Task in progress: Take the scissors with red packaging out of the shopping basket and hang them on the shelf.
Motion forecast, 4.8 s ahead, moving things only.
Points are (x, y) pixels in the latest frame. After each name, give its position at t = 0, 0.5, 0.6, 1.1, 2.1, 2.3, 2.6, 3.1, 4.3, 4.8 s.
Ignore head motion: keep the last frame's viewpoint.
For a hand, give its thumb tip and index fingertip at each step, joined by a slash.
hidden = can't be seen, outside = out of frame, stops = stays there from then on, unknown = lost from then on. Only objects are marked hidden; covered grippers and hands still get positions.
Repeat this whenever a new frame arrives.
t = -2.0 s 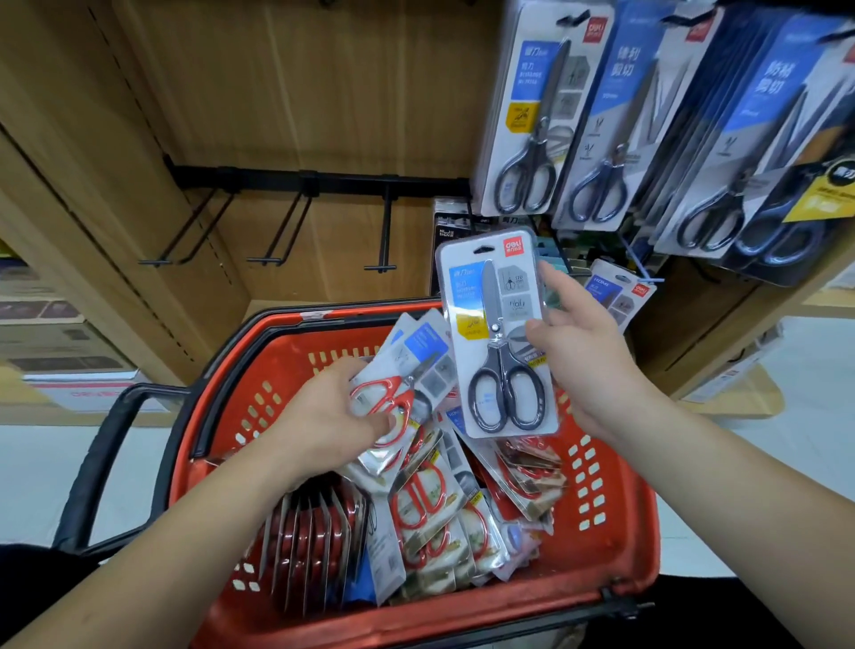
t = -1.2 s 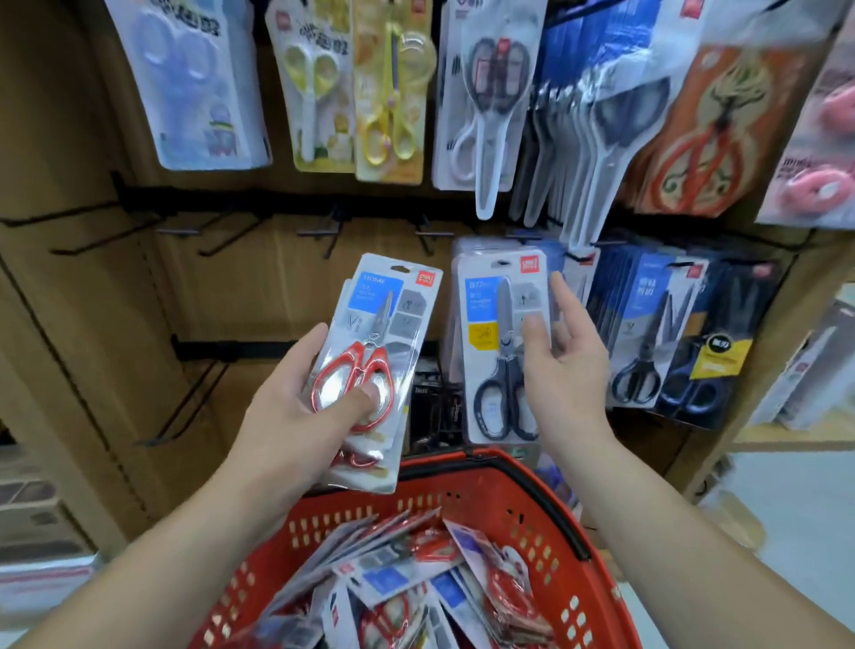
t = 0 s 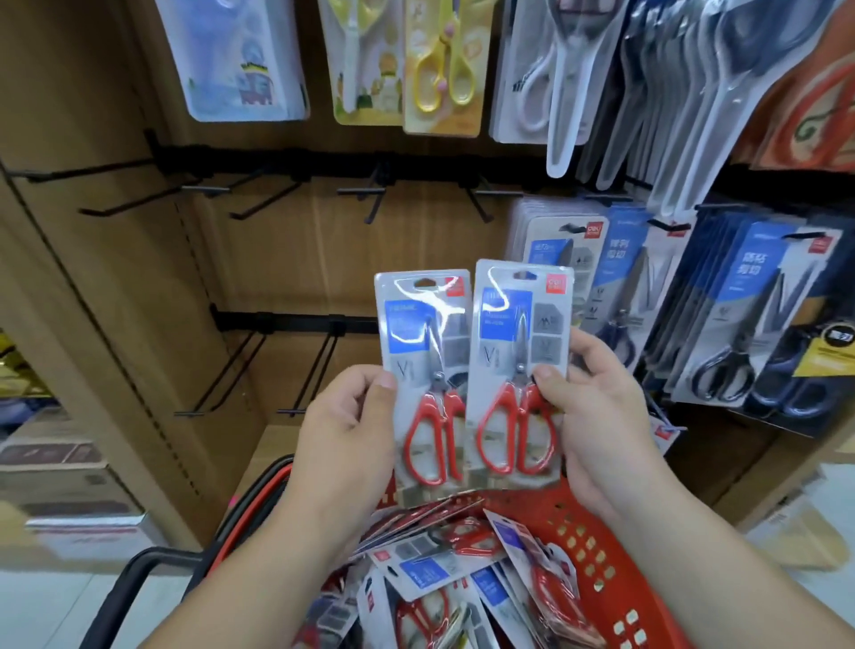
red-handled scissors pack: (521, 372) (531, 352) (538, 346) (516, 332) (472, 265) stops
red-handled scissors pack: (425, 381) (471, 312) (477, 306) (461, 299) hidden hidden hidden hidden hidden hidden
left hand: (390, 370)/(414, 389) (440, 292)/(455, 301) (449, 282)/(459, 290) (439, 278)/(448, 285) (438, 403)/(435, 393) (420, 521)/(405, 504) (447, 612)/(399, 538) outside/(388, 648) (385, 590)/(362, 578) (408, 584)/(397, 554)
right hand: (535, 369)/(535, 330) (568, 340)/(581, 288) (575, 334)/(592, 283) (558, 320)/(587, 260) (481, 407)/(483, 420) (468, 482)/(478, 493) (493, 559)/(518, 554) (523, 567)/(519, 562) (465, 606)/(464, 527) (469, 630)/(448, 530)

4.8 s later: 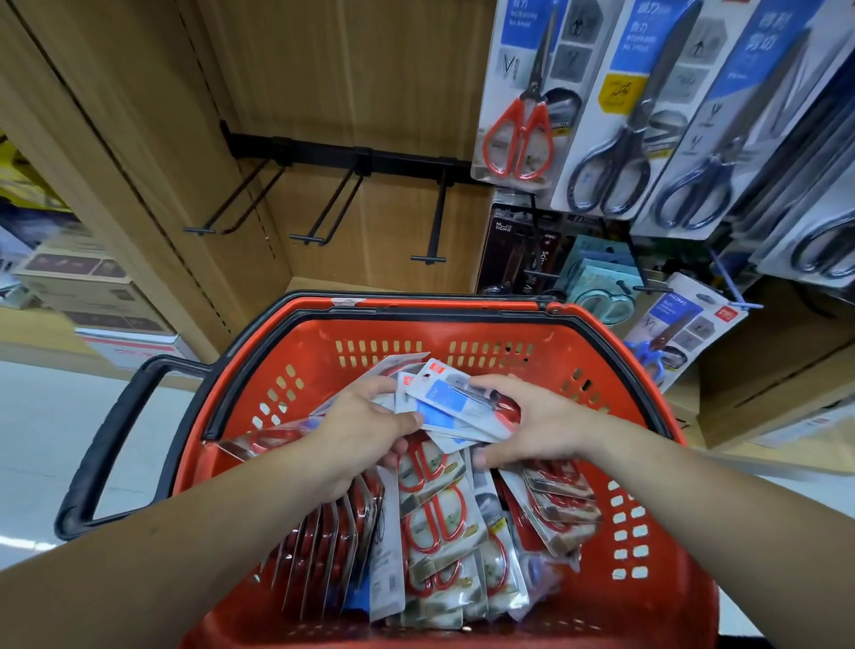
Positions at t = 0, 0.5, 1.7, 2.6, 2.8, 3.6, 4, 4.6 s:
red-handled scissors pack: (468, 404) (468, 398) (445, 352) (518, 214) (565, 179) (572, 98) (578, 73) (551, 23)
red-handled scissors pack: hidden hidden (376, 336) (381, 319) (380, 298) (436, 177) (436, 165) (431, 180)
red-handled scissors pack: hidden hidden hidden (391, 158) (396, 88) outside outside outside
left hand: (419, 418)/(409, 393) (430, 405)/(427, 392) (387, 319)/(421, 286) (345, 254)/(358, 208) (339, 217)/(355, 162) (399, 110)/(415, 13) (398, 97)/(406, 1) (394, 114)/(395, 35)
right hand: (473, 464)/(464, 380) (458, 429)/(460, 373) (435, 355)/(464, 279) (521, 237)/(600, 113) (562, 206)/(687, 49) (578, 135)/(652, 2) (578, 107)/outside (563, 38)/outside

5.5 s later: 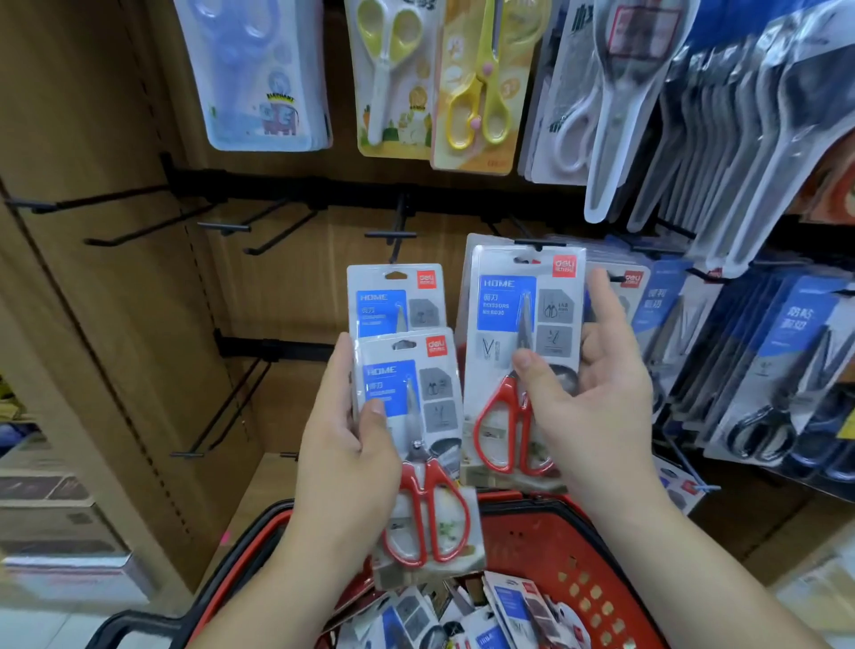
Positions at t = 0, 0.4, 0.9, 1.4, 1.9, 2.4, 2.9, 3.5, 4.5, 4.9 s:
red-handled scissors pack: (524, 361) (518, 359) (504, 296) (504, 296) hidden hidden hidden hidden hidden hidden
red-handled scissors pack: (397, 305) (398, 305) (429, 310) (509, 380) (518, 350) hidden hidden hidden hidden hidden
red-handled scissors pack: (418, 452) (399, 464) (439, 464) (434, 457) (439, 452) (484, 353) (476, 343) (488, 320) stops
red-handled scissors pack: hidden hidden hidden hidden hidden hidden hidden outside outside (530, 638)
left hand: (383, 396)/(359, 326) (369, 393)/(345, 325) (395, 394)/(380, 327) (397, 390)/(410, 378) (408, 388)/(422, 376) (477, 298)/(485, 289) (475, 294)/(474, 291) (401, 580)/(399, 567) (387, 615)/(376, 611) outside
right hand: (517, 356)/(581, 273) (513, 338)/(561, 266) (496, 333)/(516, 285) (545, 335)/(558, 288) (553, 320)/(567, 266) (580, 288)/(575, 272) (570, 294)/(562, 287) (465, 512)/(474, 531) outside (527, 639)/(518, 619)

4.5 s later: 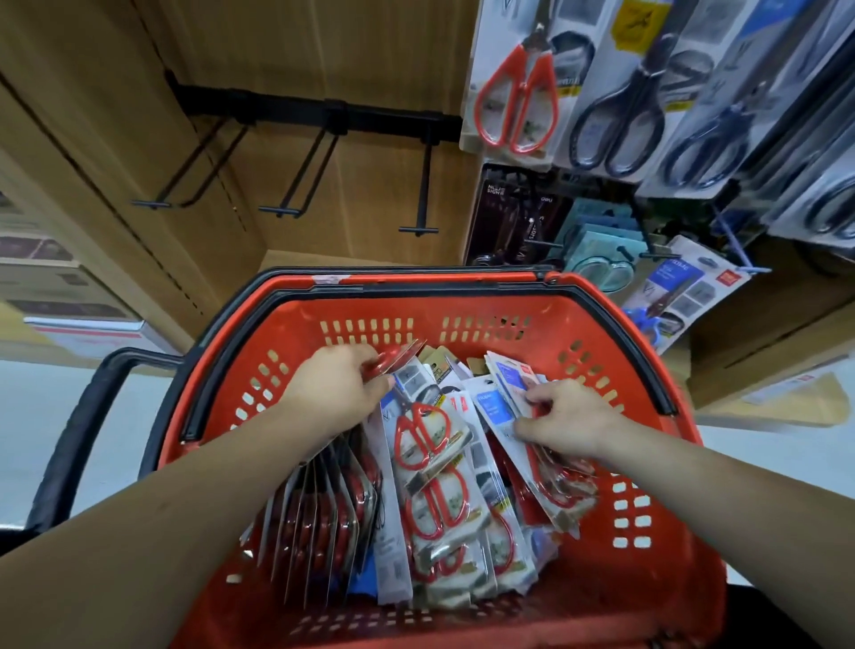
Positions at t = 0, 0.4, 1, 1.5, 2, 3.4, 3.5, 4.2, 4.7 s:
red-handled scissors pack: (534, 422) (525, 391) (476, 431) (497, 414) (493, 371) (638, 74) outside (568, 3) outside
red-handled scissors pack: hidden hidden hidden hidden (460, 438) (332, 193) (320, 145) (364, 134) (381, 139)
red-handled scissors pack: hidden hidden hidden hidden hidden (375, 24) outside outside outside
left hand: (387, 374)/(377, 371) (423, 418)/(429, 400) (429, 430)/(422, 413) (433, 402)/(430, 425) (433, 371)/(439, 357) (265, 137)/(267, 116) (256, 71)/(255, 39) (309, 43)/(312, 49) (326, 68)/(330, 39)
right hand: (516, 424)/(523, 418) (521, 395)/(514, 381) (474, 423)/(467, 404) (464, 418)/(483, 396) (472, 375)/(488, 339) (623, 81)/outside (637, 15)/outside (564, 34)/outside (452, 11)/outside

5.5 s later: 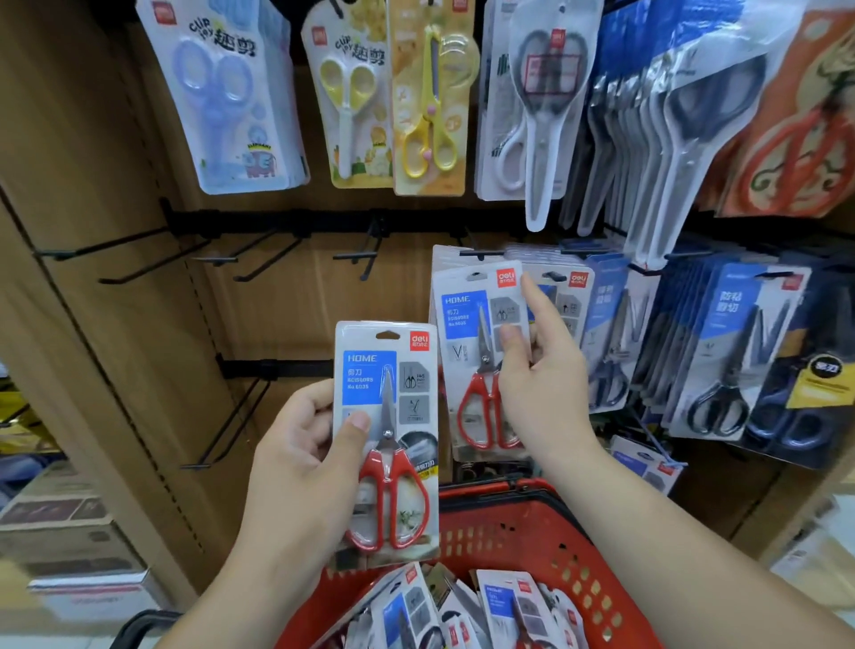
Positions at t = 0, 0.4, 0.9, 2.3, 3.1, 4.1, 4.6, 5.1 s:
red-handled scissors pack: (484, 359) (495, 334) hidden hidden hidden hidden hidden hidden
red-handled scissors pack: (387, 442) (436, 360) (463, 343) (472, 318) stops
large red-handled scissors pack: hidden hidden hidden outside outside (433, 618) (481, 542) (471, 523)
large red-handled scissors pack: hidden hidden hidden hidden hidden outside (422, 646) (428, 628)
left hand: (367, 404)/(365, 384) (421, 337)/(417, 325) (451, 321)/(441, 318) outside outside outside/(312, 608) outside (396, 627)/(361, 556)
right hand: (511, 326)/(527, 271) (515, 306)/(516, 284) (516, 319)/(512, 304) (423, 648)/outside (437, 598)/(424, 576) (453, 567)/(432, 557) (450, 579)/(438, 560) (442, 576)/(424, 544)

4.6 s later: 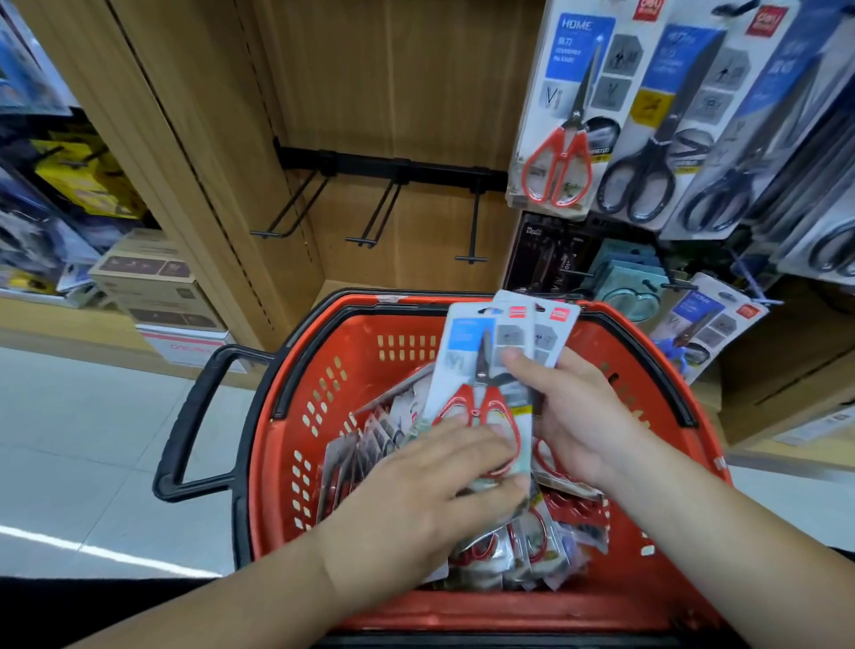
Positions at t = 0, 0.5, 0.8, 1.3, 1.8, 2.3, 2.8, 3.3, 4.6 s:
large red-handled scissors pack: (545, 332) (544, 307) (572, 260) (508, 179) (449, 245) (409, 167) (344, 128) (400, 134) (441, 71)
large red-handled scissors pack: (481, 395) (493, 378) (511, 350) (595, 220) (556, 250) (519, 173) (466, 120) outside outside
left hand: (480, 486)/(511, 477) (462, 373)/(433, 313) (478, 327)/(481, 260) (527, 149)/(538, 176) (432, 168)/(445, 190) (365, 104)/(385, 98) (297, 56)/(306, 52) (353, 63)/(363, 48) (404, 200)/(405, 182)
right hand: (509, 356)/(497, 342) (507, 348)/(491, 322) (532, 313)/(522, 282) (627, 161)/(675, 79) (572, 219)/(601, 138) (550, 151)/(609, 16) (497, 79)/outside (445, 44)/outside (487, 104)/(500, 112)

